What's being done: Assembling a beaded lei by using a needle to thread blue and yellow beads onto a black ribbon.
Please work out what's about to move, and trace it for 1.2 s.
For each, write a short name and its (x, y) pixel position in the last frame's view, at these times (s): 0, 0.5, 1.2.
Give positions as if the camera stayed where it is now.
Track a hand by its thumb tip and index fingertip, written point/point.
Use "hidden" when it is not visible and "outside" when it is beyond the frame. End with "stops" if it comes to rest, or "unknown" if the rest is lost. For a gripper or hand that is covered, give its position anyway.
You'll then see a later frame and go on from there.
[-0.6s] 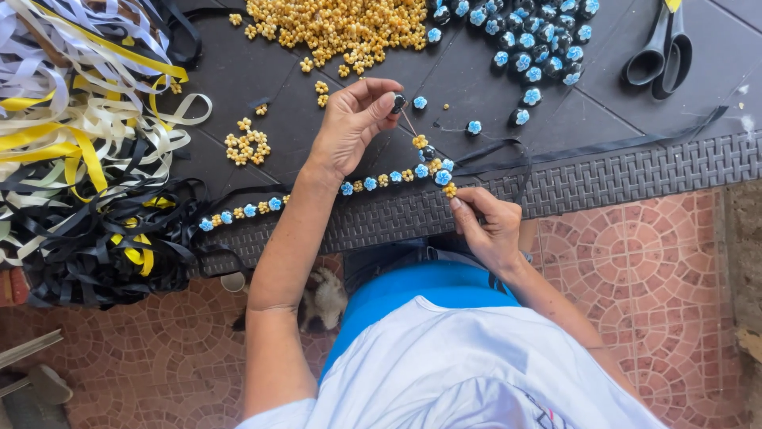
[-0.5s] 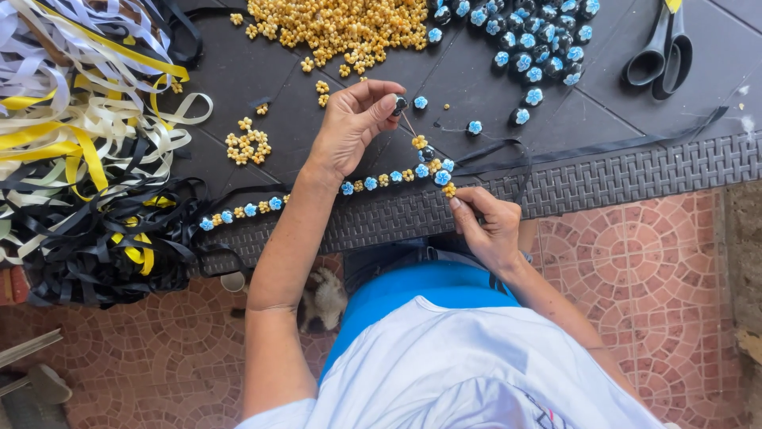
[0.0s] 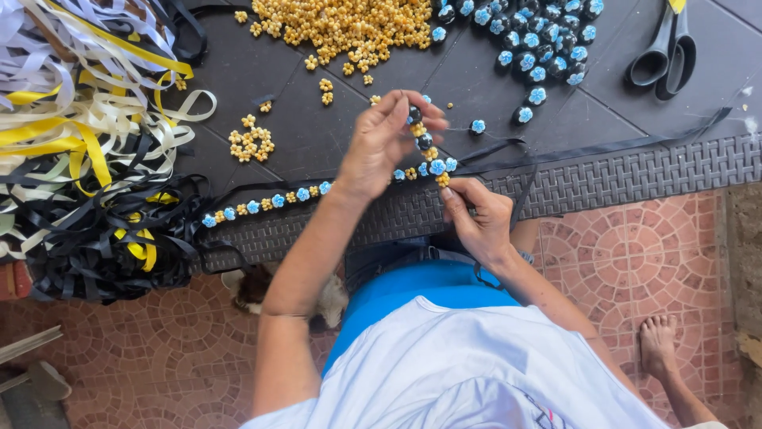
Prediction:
long needle with beads: (431, 155) (430, 155) outside
black ribbon strung with blue and yellow beads: (327, 188) (351, 189) (374, 197)
left hand: (408, 100)/(427, 100) (418, 96)/(437, 126) (566, 162)/(544, 194)
right hand: (448, 187)/(439, 191) (435, 202)/(434, 208) outside/(748, 46)

